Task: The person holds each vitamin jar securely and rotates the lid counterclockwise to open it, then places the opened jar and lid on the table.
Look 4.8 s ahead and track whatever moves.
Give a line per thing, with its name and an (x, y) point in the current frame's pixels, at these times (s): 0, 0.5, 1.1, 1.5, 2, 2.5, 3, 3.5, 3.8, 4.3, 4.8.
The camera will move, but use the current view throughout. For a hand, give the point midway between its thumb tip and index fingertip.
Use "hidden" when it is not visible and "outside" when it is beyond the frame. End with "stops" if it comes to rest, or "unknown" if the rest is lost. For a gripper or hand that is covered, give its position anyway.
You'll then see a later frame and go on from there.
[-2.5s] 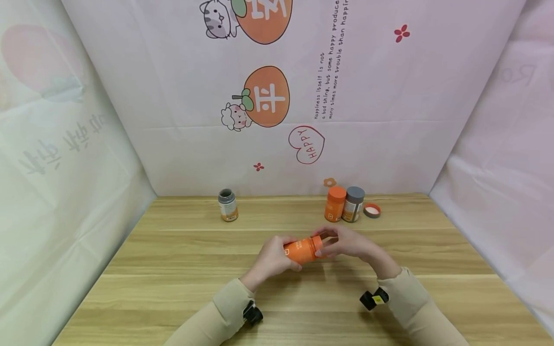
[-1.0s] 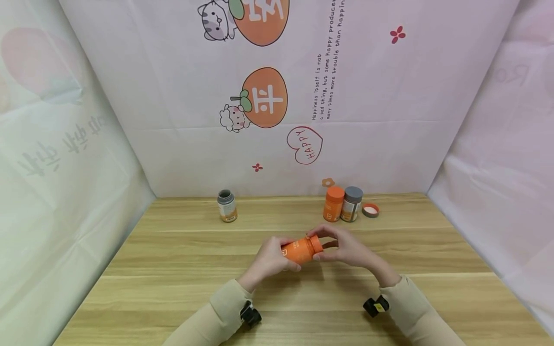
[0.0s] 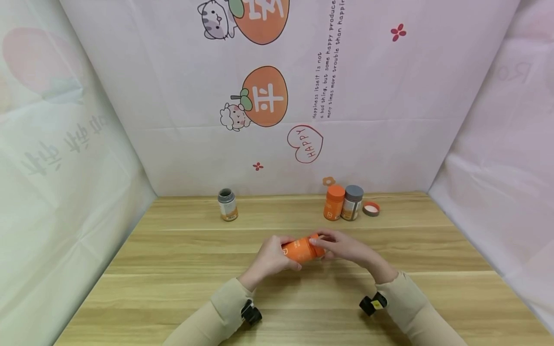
orange vitamin jar: (298, 250) (297, 249) (298, 248) (295, 245) (284, 238) (272, 236) (262, 232) (252, 229) (244, 227) (236, 225) (230, 224)
orange jar lid: (317, 245) (316, 242) (320, 238) (322, 235) (327, 230) (336, 228) (342, 228) (352, 229) (358, 229) (364, 227) (368, 224)
left hand: (307, 255) (306, 255) (305, 254) (302, 251) (292, 244) (281, 238) (271, 235) (260, 231) (253, 230) (244, 226) (238, 226)
right hand: (316, 241) (317, 242) (320, 238) (322, 234) (328, 230) (339, 226) (346, 225) (354, 227) (359, 227) (365, 225) (371, 221)

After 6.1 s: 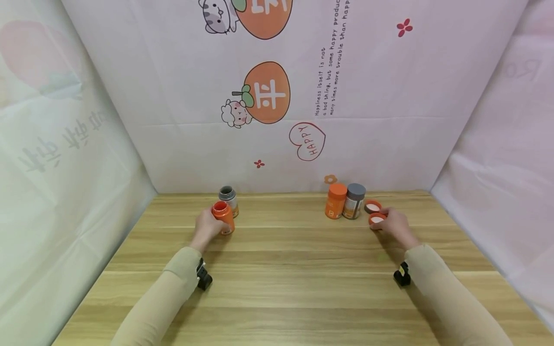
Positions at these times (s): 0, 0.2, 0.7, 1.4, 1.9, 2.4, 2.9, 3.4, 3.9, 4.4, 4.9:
left hand: (230, 219) (229, 218) (229, 218) (230, 220) (230, 221) (228, 225) (227, 233) (238, 240) (253, 238) (269, 231) (284, 222)
right hand: (381, 221) (381, 220) (382, 221) (383, 221) (385, 221) (389, 223) (390, 227) (387, 232) (376, 234) (365, 234) (358, 234)

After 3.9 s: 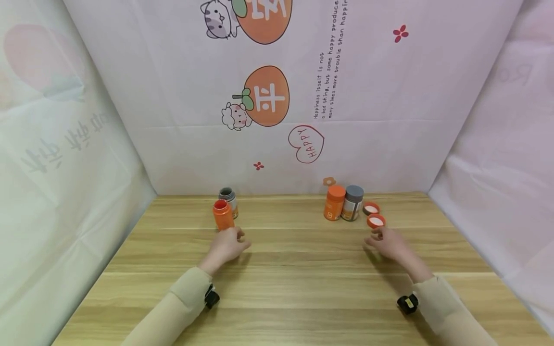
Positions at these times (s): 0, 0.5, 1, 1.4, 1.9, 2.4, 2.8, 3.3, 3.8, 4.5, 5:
left hand: (253, 239) (268, 232) (283, 224) (293, 219) (302, 213) (313, 209) (320, 208) (327, 205) (332, 204) (340, 203) (340, 205)
right hand: (374, 235) (363, 235) (356, 235) (353, 234) stops

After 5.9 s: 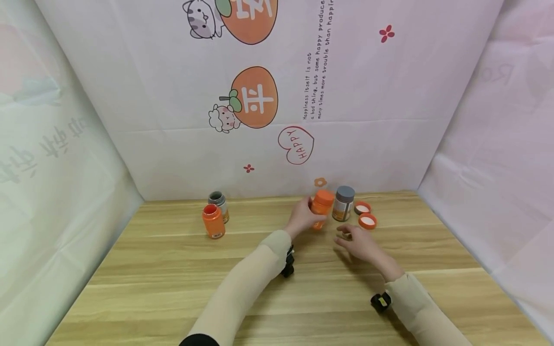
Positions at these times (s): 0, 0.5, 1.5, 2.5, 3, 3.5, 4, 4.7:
orange vitamin jar with lid: (321, 210) (311, 214) (292, 225) (289, 240) (290, 244) (291, 246) stops
left hand: (326, 212) (316, 216) (298, 228) (295, 244) (295, 248) (296, 250) stops
right hand: (341, 233) (337, 231) (328, 224) (313, 224) (306, 227) (303, 232) stops

